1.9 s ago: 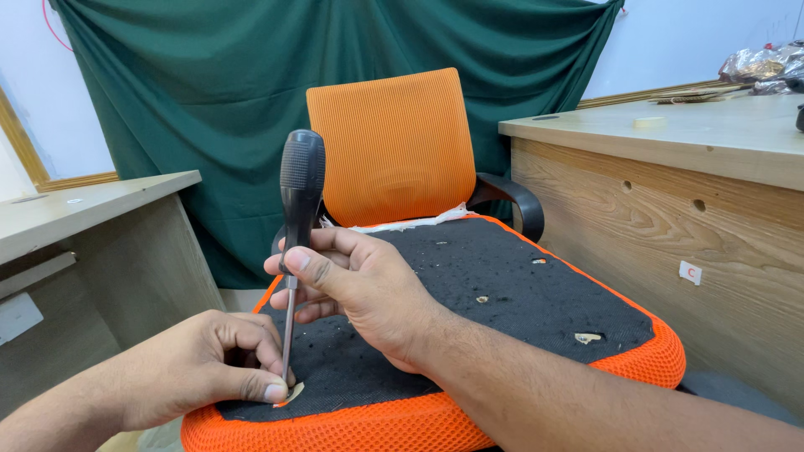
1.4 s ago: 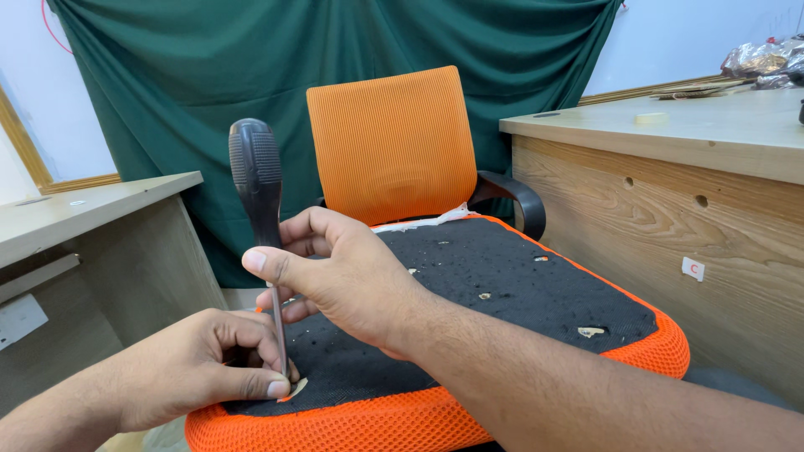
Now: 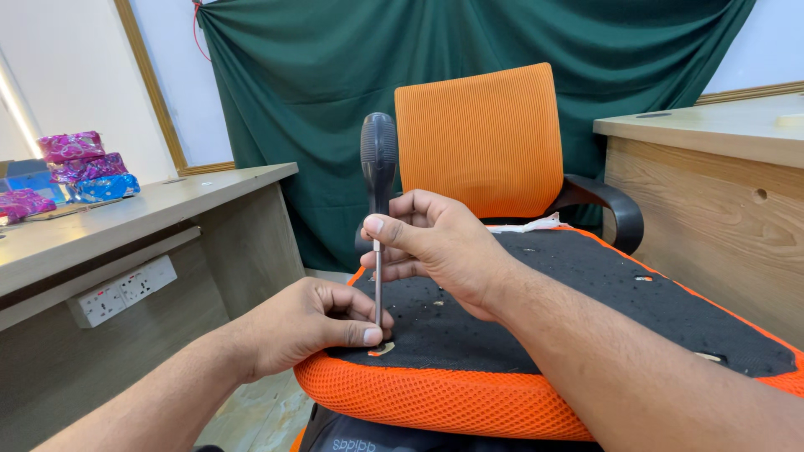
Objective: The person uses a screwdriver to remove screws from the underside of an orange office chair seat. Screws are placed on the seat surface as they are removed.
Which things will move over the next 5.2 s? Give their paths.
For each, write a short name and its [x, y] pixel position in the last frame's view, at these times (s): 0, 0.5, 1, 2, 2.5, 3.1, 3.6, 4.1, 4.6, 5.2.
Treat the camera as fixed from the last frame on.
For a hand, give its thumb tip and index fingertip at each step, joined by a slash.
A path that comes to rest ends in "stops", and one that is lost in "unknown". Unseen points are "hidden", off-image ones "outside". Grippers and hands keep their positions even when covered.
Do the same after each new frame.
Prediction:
left hand: [380, 332]/[385, 334] [385, 328]/[386, 328] [381, 341]/[385, 337] [377, 343]/[380, 339] [383, 324]/[383, 331] [382, 328]/[392, 326] [385, 327]/[386, 333] [389, 333]/[387, 344] [382, 327]/[379, 337] [375, 289]/[388, 293]
right hand: [372, 217]/[376, 220] [371, 215]/[369, 219] [360, 223]/[372, 222] [360, 222]/[370, 219] [365, 223]/[372, 218] [364, 222]/[359, 221] [355, 181]/[365, 193] [347, 173]/[365, 201] [348, 235]/[375, 217] [362, 222]/[356, 225]

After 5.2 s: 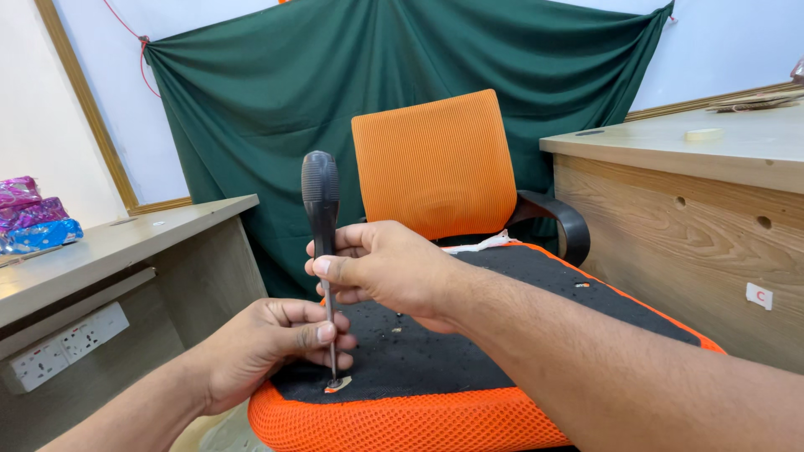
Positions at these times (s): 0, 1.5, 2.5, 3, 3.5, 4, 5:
left hand: [333, 325]/[348, 327] [346, 353]/[354, 347] [334, 343]/[345, 344] [335, 342]/[340, 349] [335, 340]/[337, 348] [332, 343]/[340, 341] [332, 342]/[340, 340]
right hand: [313, 262]/[310, 264] [323, 312]/[318, 333] [325, 314]/[311, 342] stops

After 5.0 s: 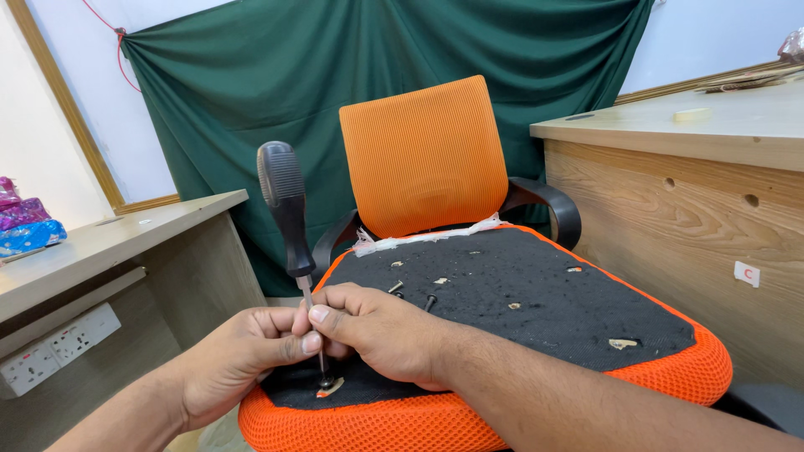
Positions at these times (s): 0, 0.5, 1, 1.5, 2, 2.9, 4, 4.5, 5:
black-handled screwdriver: [299, 257] [301, 256] [303, 254] [297, 255] [341, 234] [366, 241] [355, 251] [403, 298] [406, 297]
left hand: [319, 336]/[328, 333] [321, 341]/[330, 342] [317, 341]/[323, 340] [327, 343]/[340, 344] [327, 366]/[343, 343] [357, 368]/[300, 381] [345, 333]/[345, 366] [332, 301]/[328, 347] [337, 303]/[336, 343]
right hand: [310, 309]/[301, 336] [312, 305]/[302, 340] [312, 305]/[307, 340] [307, 309]/[302, 339] [329, 283]/[325, 311] [349, 284]/[348, 309] [338, 305]/[337, 321] [311, 399]/[331, 380] [318, 393]/[329, 381]

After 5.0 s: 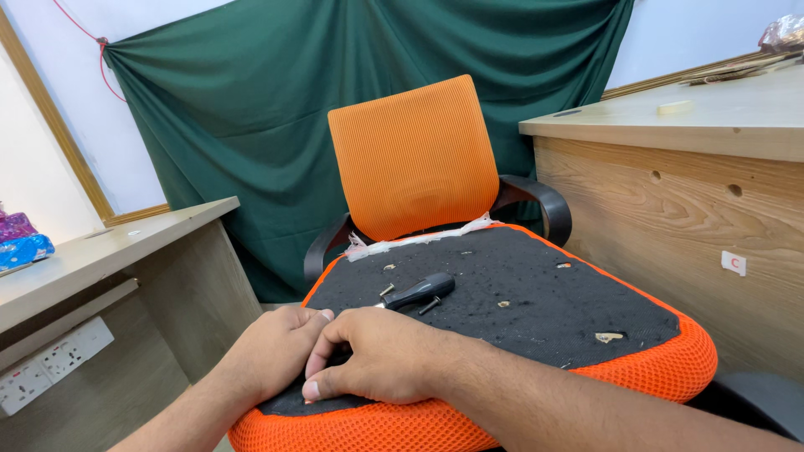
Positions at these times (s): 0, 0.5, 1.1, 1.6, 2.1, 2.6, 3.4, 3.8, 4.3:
right hand: [308, 401]/[319, 388] [310, 402]/[303, 392] [316, 400]/[293, 396] [313, 400]/[326, 391] [311, 398]/[297, 383] [309, 398]/[306, 390] [314, 392]/[322, 383] [314, 396]/[293, 396] [312, 397]/[318, 391]

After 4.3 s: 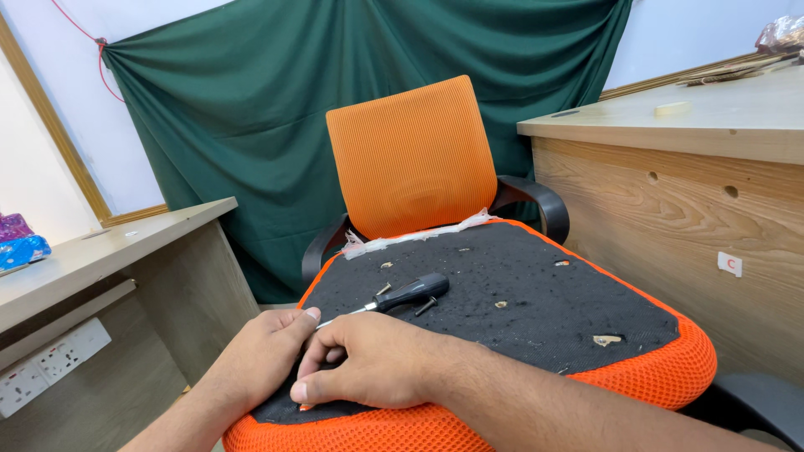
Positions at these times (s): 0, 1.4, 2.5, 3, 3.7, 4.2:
black-handled screwdriver: [387, 301] [384, 301] [386, 303] [364, 313] [392, 300] [414, 279]
orange chair seat with black underside: [462, 311] [459, 310] [461, 313] [461, 313] [445, 312] [450, 319]
black screw: hidden hidden [312, 390] hidden hidden [376, 305]
left hand: [318, 308]/[316, 352] [317, 310]/[314, 358] [319, 311]/[317, 359] [321, 316]/[302, 362] [334, 315]/[304, 363] [362, 289]/[350, 315]
right hand: [309, 399]/[315, 393] [288, 434]/[288, 406] [324, 393]/[310, 395] [380, 344]/[375, 337] [463, 292]/[462, 274] [464, 298]/[469, 249]

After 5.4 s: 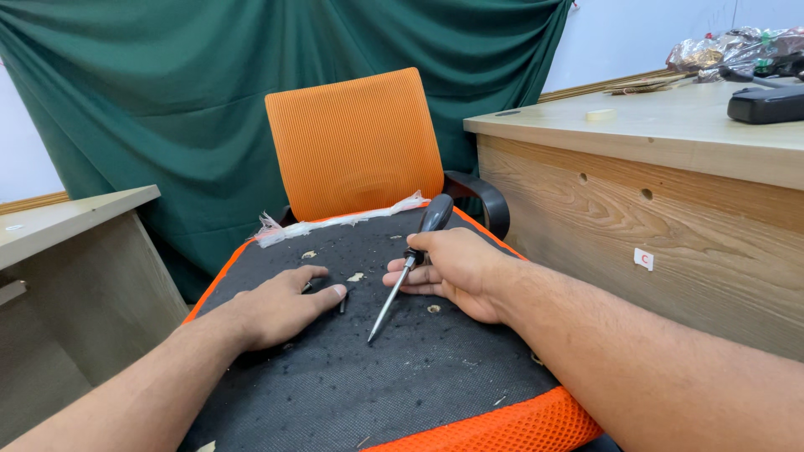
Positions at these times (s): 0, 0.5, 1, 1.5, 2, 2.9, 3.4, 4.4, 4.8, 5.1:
black-handled screwdriver: [413, 257] [403, 256] [413, 236] [412, 231] [487, 214] [505, 230] [509, 181] [485, 182] stops
orange chair seat with black underside: [387, 320] [377, 319] [383, 327] [387, 331] [374, 336] [379, 330] stops
left hand: [342, 292]/[320, 276] [367, 298]/[364, 278] [380, 316]/[377, 281] [398, 331]/[382, 301] [381, 342]/[371, 312] [509, 303]/[493, 267] [503, 294]/[490, 279] [497, 270]/[484, 268] stops
right hand: [414, 237]/[409, 249] [396, 240]/[391, 254] [407, 209]/[405, 225] [404, 202]/[398, 221] [464, 196]/[462, 198] [491, 192]/[492, 214] [496, 186]/[500, 168] [477, 216]/[469, 211] stops

